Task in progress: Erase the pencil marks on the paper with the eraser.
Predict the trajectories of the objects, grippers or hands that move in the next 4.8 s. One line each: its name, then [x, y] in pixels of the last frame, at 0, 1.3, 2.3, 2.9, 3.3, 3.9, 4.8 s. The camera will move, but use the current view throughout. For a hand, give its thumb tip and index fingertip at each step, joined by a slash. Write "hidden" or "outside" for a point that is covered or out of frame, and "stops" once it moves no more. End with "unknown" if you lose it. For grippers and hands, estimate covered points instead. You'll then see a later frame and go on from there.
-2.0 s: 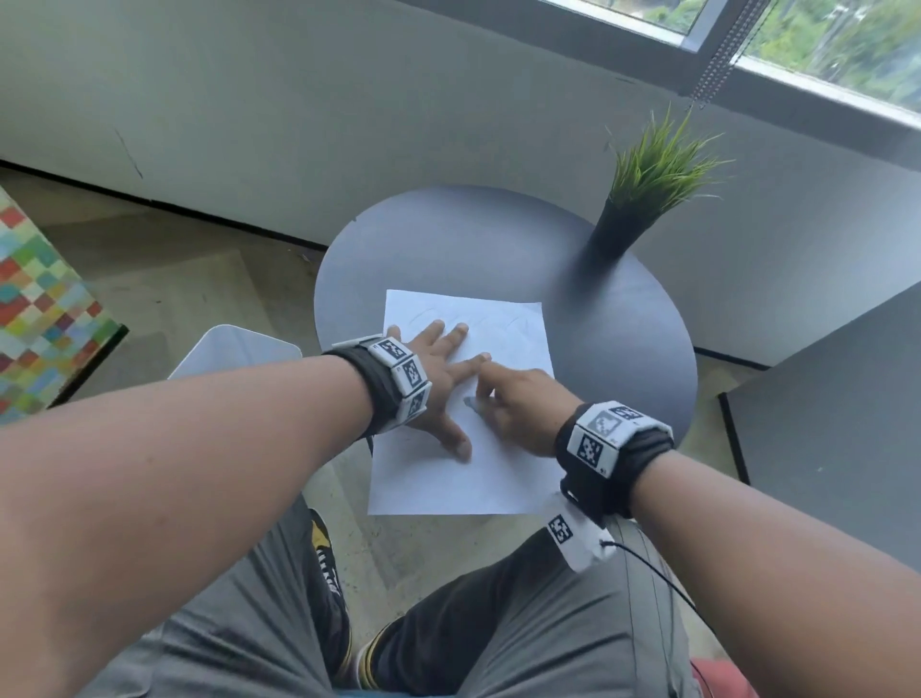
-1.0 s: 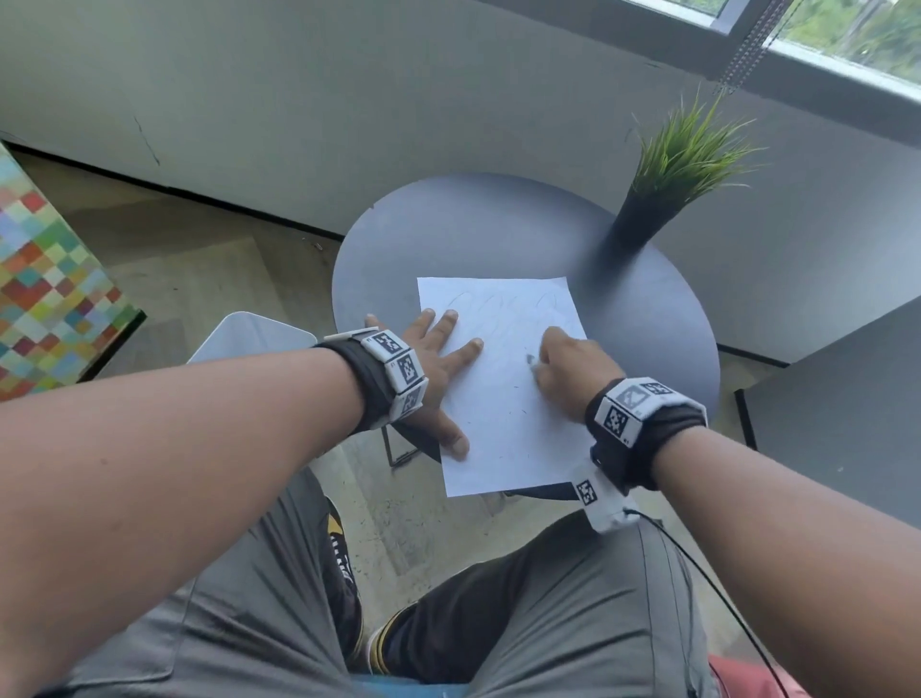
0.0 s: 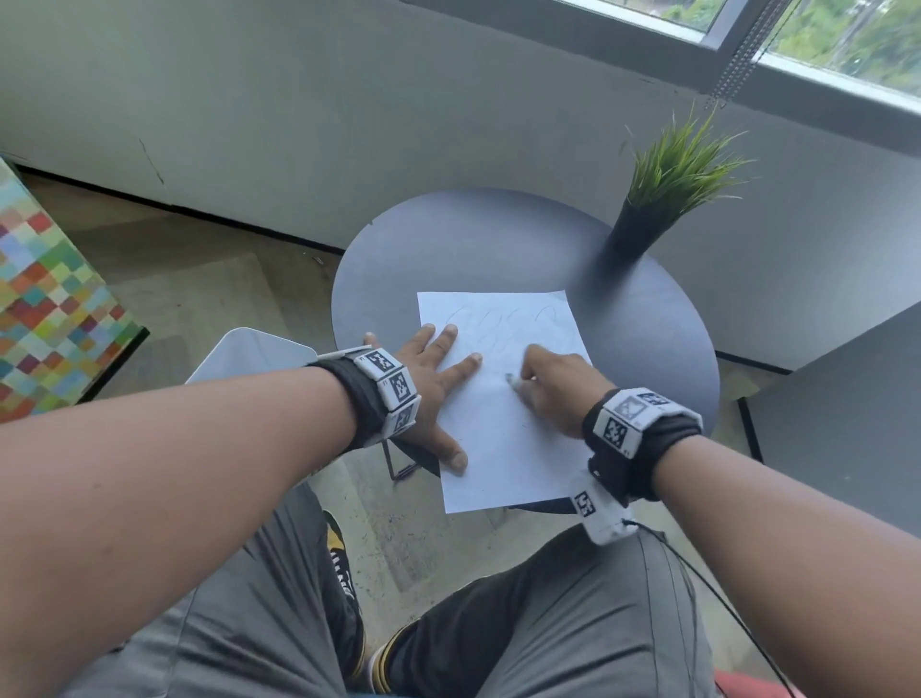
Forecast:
white sheet of paper: [507, 399] [528, 409] [529, 412] [530, 417] [531, 418] [529, 419] [523, 424]
small white eraser: [512, 380] [446, 398] [465, 391] [490, 373] [482, 385] [469, 405] [516, 377]
left hand: [470, 469]/[477, 353] [456, 468]/[458, 351] [454, 468]/[458, 350] [474, 437]/[468, 348] [474, 452]/[475, 345] [475, 453]/[475, 345] [482, 454]/[488, 353]
right hand: [510, 378]/[530, 384] [449, 393]/[457, 384] [461, 385]/[477, 382] [503, 374]/[514, 368] [459, 421]/[469, 416] [474, 404]/[486, 406] [516, 377]/[534, 376]

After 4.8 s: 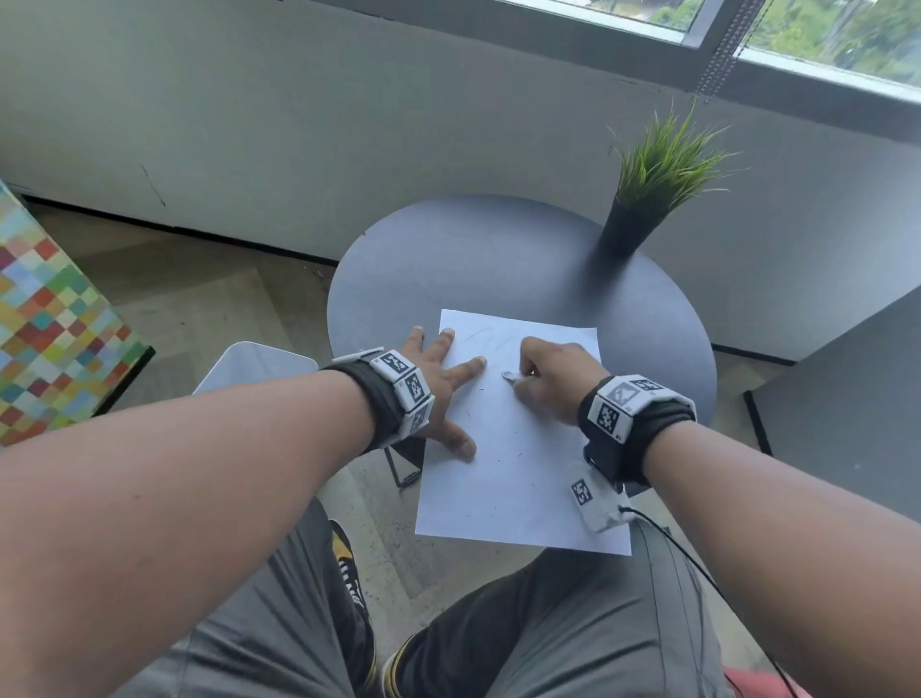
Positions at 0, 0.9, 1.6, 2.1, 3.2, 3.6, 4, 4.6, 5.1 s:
small white eraser: [511, 377] [494, 400] [500, 404] [494, 385] [467, 360] [468, 359] [464, 384] [481, 380] [481, 388]
left hand: [479, 454]/[483, 355] [478, 460]/[485, 357] [475, 461]/[481, 355] [471, 444]/[456, 345] [464, 455]/[456, 348] [462, 456]/[457, 348] [460, 459]/[468, 357] stops
right hand: [511, 378]/[529, 376] [497, 396]/[516, 393] [501, 399]/[524, 401] [494, 379]/[514, 386] [470, 359]/[487, 362] [470, 357]/[489, 360] [463, 381]/[482, 384] [480, 375]/[478, 372] [479, 383]/[488, 382]

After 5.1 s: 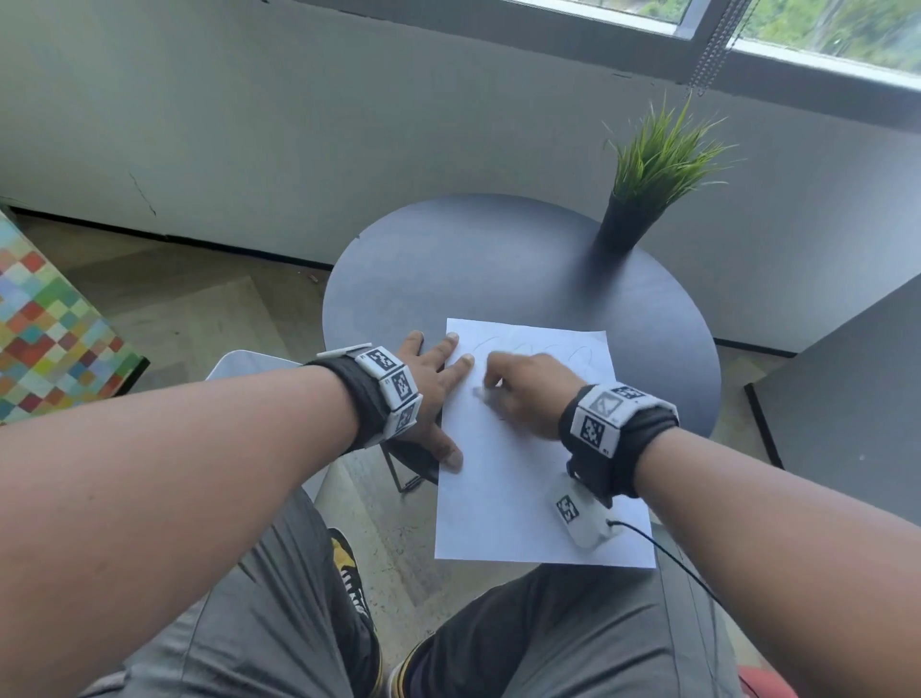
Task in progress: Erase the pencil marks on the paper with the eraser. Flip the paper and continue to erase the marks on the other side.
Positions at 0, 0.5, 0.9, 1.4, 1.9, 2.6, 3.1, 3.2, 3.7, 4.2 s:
white sheet of paper: [534, 438] [533, 436] [525, 442] [520, 441] [534, 323] [537, 261] [501, 406] [494, 404] [493, 410] [491, 438]
small white eraser: [481, 393] [475, 422] [612, 366] [649, 378] [649, 378] [649, 378] [635, 374] [636, 372] [642, 379] [549, 361]
left hand: [462, 465]/[468, 355] [461, 464]/[466, 355] [455, 443]/[462, 352] [467, 400]/[441, 389] [459, 269]/[480, 249] [437, 265]/[435, 271] [420, 384]/[418, 374] [422, 378]/[413, 349] [476, 416]/[477, 360] [521, 427]/[519, 341]
right hand: [479, 387]/[488, 385] [469, 426]/[476, 423] [605, 363]/[614, 362] [572, 429]/[582, 397] [623, 301]/[661, 253] [655, 237]/[665, 254] [631, 381]/[620, 362] [631, 380]/[622, 369] [632, 376]/[647, 375] [539, 358]/[544, 357]

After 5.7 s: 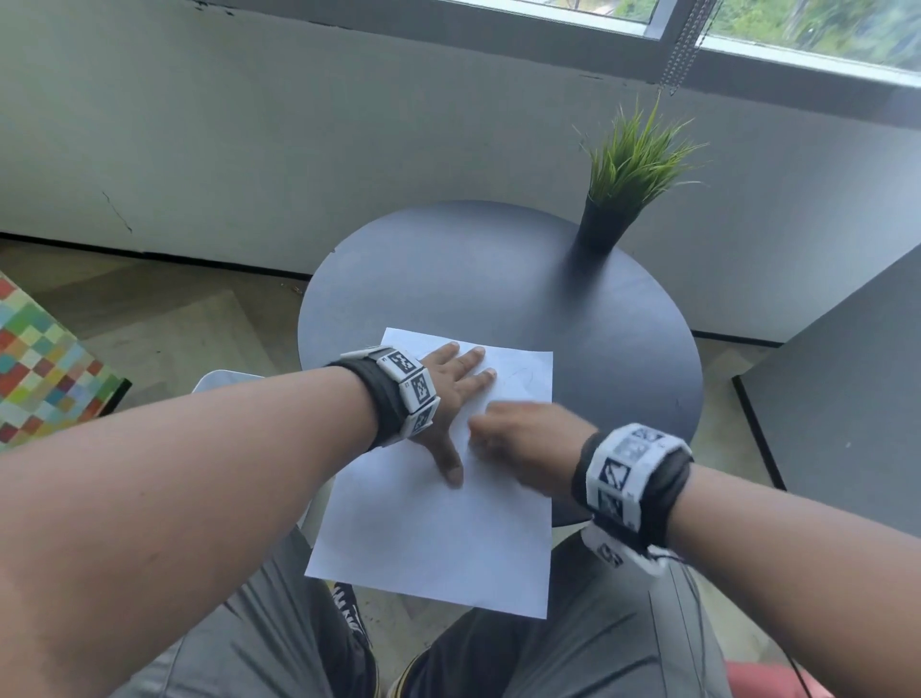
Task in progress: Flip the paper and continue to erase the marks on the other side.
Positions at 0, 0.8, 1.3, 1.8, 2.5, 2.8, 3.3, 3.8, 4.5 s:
white sheet of paper: [450, 463] [450, 465] [437, 471] [436, 471] [439, 472] [440, 471] [490, 497] [526, 508] [519, 500]
small white eraser: hidden [512, 410] [525, 405] [538, 400] [533, 397] [530, 395] [526, 393] [501, 403] [472, 399]
left hand: [457, 482]/[489, 365] [459, 484]/[487, 366] [486, 480]/[498, 372] [487, 478]/[507, 367] [489, 485]/[517, 371] [491, 487]/[517, 371] [494, 455]/[479, 380] [468, 453]/[481, 356] [458, 455]/[481, 351]
right hand: [494, 448]/[481, 443] [513, 412]/[514, 409] [510, 442]/[504, 433] [547, 398]/[549, 396] [531, 443]/[526, 435] [538, 441]/[536, 434] [532, 389]/[542, 391] [510, 404]/[511, 401] [488, 402]/[481, 400]

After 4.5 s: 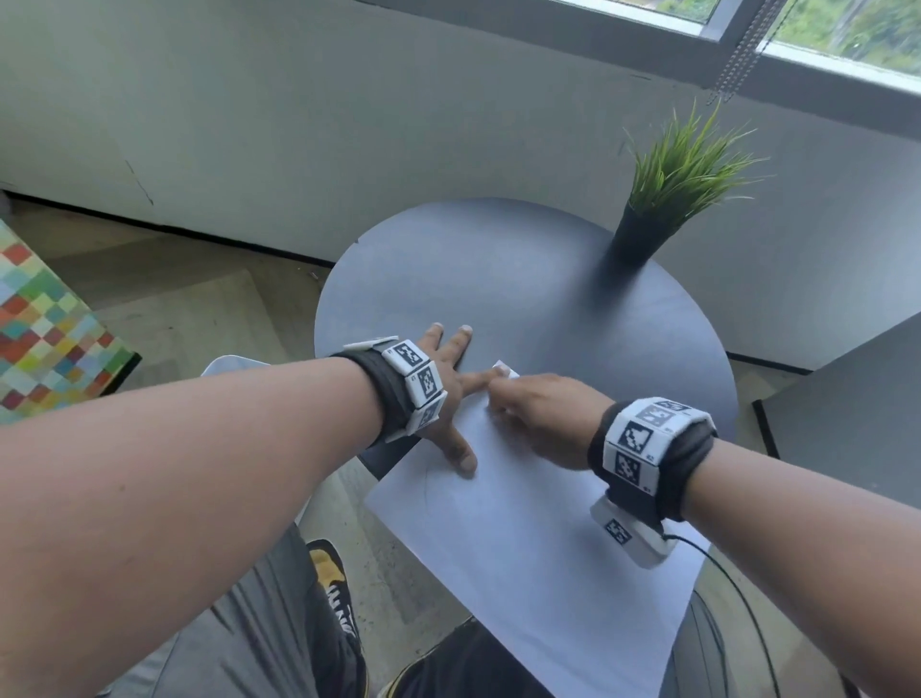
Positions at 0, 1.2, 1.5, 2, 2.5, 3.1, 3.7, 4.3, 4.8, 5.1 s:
small white eraser: [495, 414] hidden hidden [517, 416] [524, 406] hidden hidden [512, 413] [515, 408] [491, 411]
left hand: [475, 472]/[506, 361] [471, 475]/[507, 361] [470, 476]/[507, 360] [471, 475]/[509, 361] [471, 478]/[498, 375] [462, 479]/[501, 370] [461, 478]/[504, 371] [461, 497]/[498, 374] [456, 491]/[495, 373] [455, 490]/[495, 370]
right hand: [510, 417]/[502, 413] [509, 444]/[495, 436] [506, 455]/[498, 449] [524, 421]/[509, 403] [528, 401]/[540, 400] [489, 461]/[476, 451] [509, 421]/[498, 412] [519, 414]/[525, 412] [517, 403]/[530, 406] [495, 417]/[496, 407]

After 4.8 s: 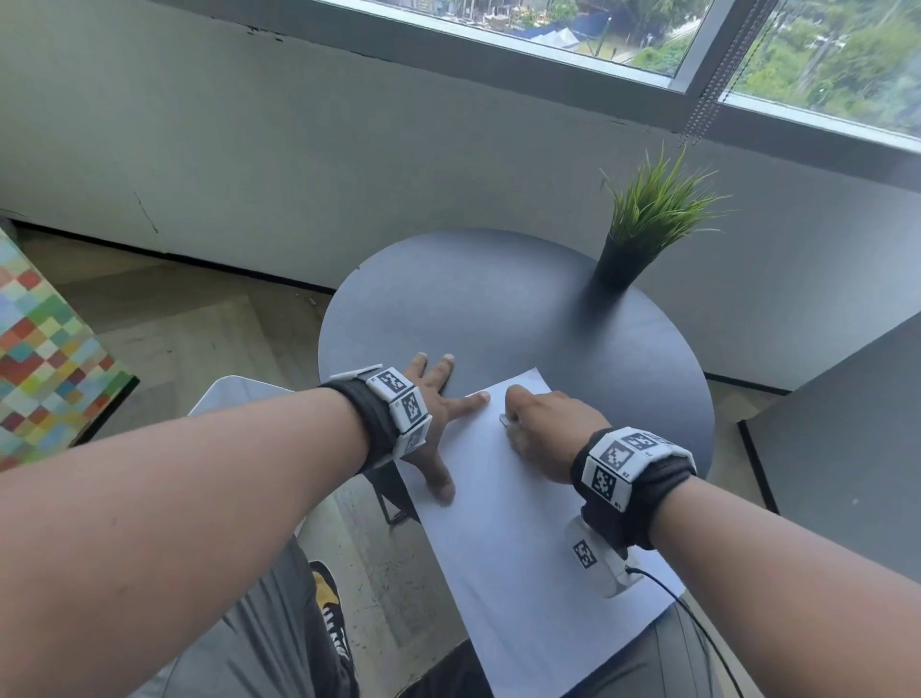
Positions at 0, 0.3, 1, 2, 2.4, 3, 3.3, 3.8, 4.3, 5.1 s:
small white eraser: [507, 422] [484, 424] hidden [492, 432] [495, 434] [500, 436] [498, 423] [496, 437] [494, 452] hidden
left hand: [451, 500]/[487, 389] [451, 498]/[487, 386] [449, 494]/[483, 385] [453, 500]/[484, 384] [465, 519]/[477, 399] [464, 520]/[478, 398] [462, 519]/[478, 399] [462, 521]/[478, 399] [460, 499]/[438, 394] [462, 506]/[436, 395]
right hand: [508, 417]/[520, 420] [488, 429]/[489, 421] [495, 421]/[485, 413] [497, 434]/[505, 432] [488, 465]/[479, 454] [512, 444]/[516, 439] [507, 425]/[510, 416] [496, 495]/[485, 480] [501, 449]/[514, 450] [452, 443]/[446, 420]

